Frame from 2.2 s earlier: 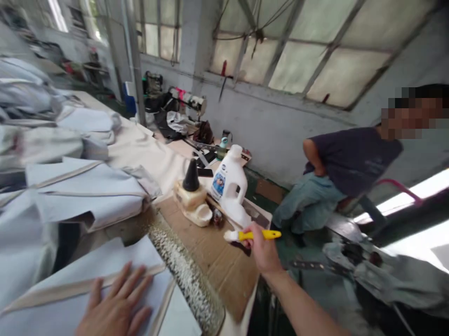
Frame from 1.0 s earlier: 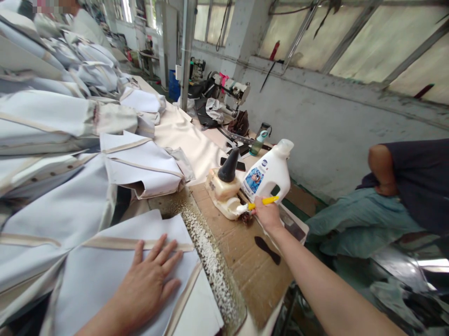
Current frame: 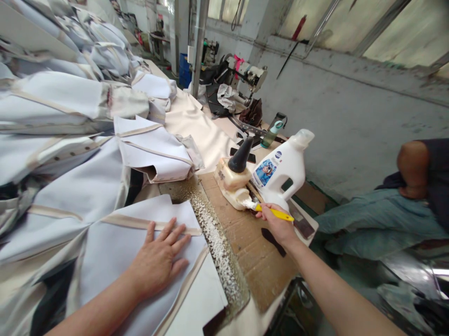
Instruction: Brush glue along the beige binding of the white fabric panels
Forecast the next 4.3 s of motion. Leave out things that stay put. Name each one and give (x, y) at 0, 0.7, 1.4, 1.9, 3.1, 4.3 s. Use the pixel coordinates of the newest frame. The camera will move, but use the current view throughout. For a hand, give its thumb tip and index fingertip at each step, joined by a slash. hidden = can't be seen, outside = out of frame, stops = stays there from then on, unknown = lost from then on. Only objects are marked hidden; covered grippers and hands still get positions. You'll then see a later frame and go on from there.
yellow-handled glue brush: (271, 211) (271, 209) (265, 209) (270, 213) hidden (195, 195)
left hand: (185, 259)/(191, 239) (185, 259)/(191, 239) (184, 257)/(191, 239) (184, 258)/(192, 239) (179, 235)/(183, 226) (179, 236)/(183, 226)
right hand: (262, 206)/(261, 212) (261, 210)/(258, 204) (259, 204)/(256, 203) (261, 212)/(259, 209) unknown

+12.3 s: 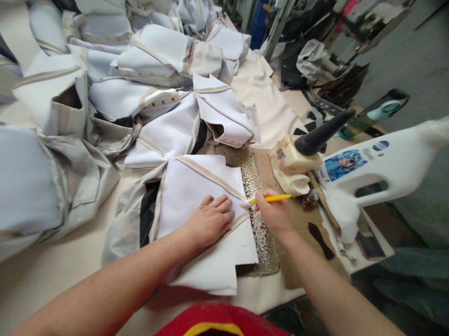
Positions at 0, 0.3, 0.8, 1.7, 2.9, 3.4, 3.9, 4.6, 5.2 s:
yellow-handled glue brush: (267, 200) (267, 218) (274, 254) (290, 277) (287, 196) (316, 239) (327, 281) (261, 161) (264, 180)
left hand: (232, 228)/(234, 218) (232, 227)/(234, 217) (237, 278)/(239, 258) (236, 277)/(238, 259) (194, 281)/(208, 261) unknown
right hand: (258, 195)/(260, 207) (258, 209)/(263, 221) (263, 238)/(268, 252) (268, 266)/(273, 284) (269, 191)/(271, 203) (298, 242)/(299, 233) (319, 279)/(308, 262) (256, 163)/(254, 170) (255, 174)/(255, 181)

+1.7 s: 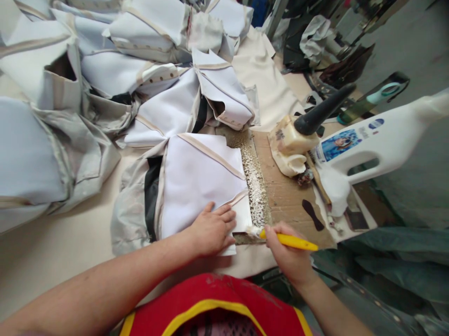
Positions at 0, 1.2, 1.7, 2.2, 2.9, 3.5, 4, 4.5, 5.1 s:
yellow-handled glue brush: (283, 239) (283, 171) (307, 205) (315, 241) (260, 140) (262, 158) (275, 172) (276, 174) (260, 149)
left hand: (235, 243)/(237, 229) (196, 247)/(209, 231) unknown
right hand: (264, 231)/(268, 246) (266, 167)/(268, 177) (292, 208)/(293, 202) (308, 239)/(299, 228) (254, 142)/(252, 149) (253, 152)/(253, 160) (259, 168)/(260, 177) (261, 172)/(262, 181) (254, 149)/(254, 156)

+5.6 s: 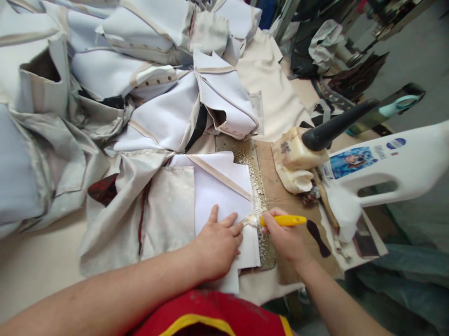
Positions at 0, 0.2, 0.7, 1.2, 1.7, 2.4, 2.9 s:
yellow-handled glue brush: (276, 220) (275, 196) (275, 234) (272, 229) (272, 230) (278, 249) (283, 231)
right hand: (264, 209)/(266, 221) (266, 199)/(265, 209) (266, 225)/(267, 238) (267, 217)/(265, 226) (267, 221)/(265, 228) (266, 239)/(266, 252) (272, 227)/(269, 237)

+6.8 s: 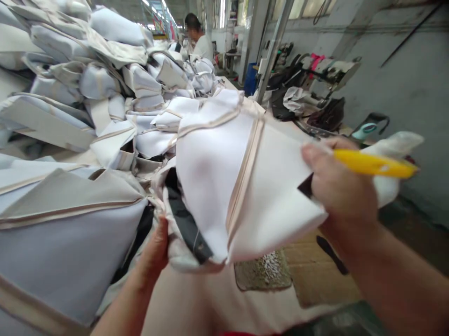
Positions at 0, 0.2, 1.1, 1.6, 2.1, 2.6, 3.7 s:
yellow-handled glue brush: hidden (292, 268) (268, 256) (276, 250) (314, 190) (332, 195) (333, 204)
white fabric panel with beige binding: hidden (222, 239) (212, 238) (215, 231) (212, 226) stops

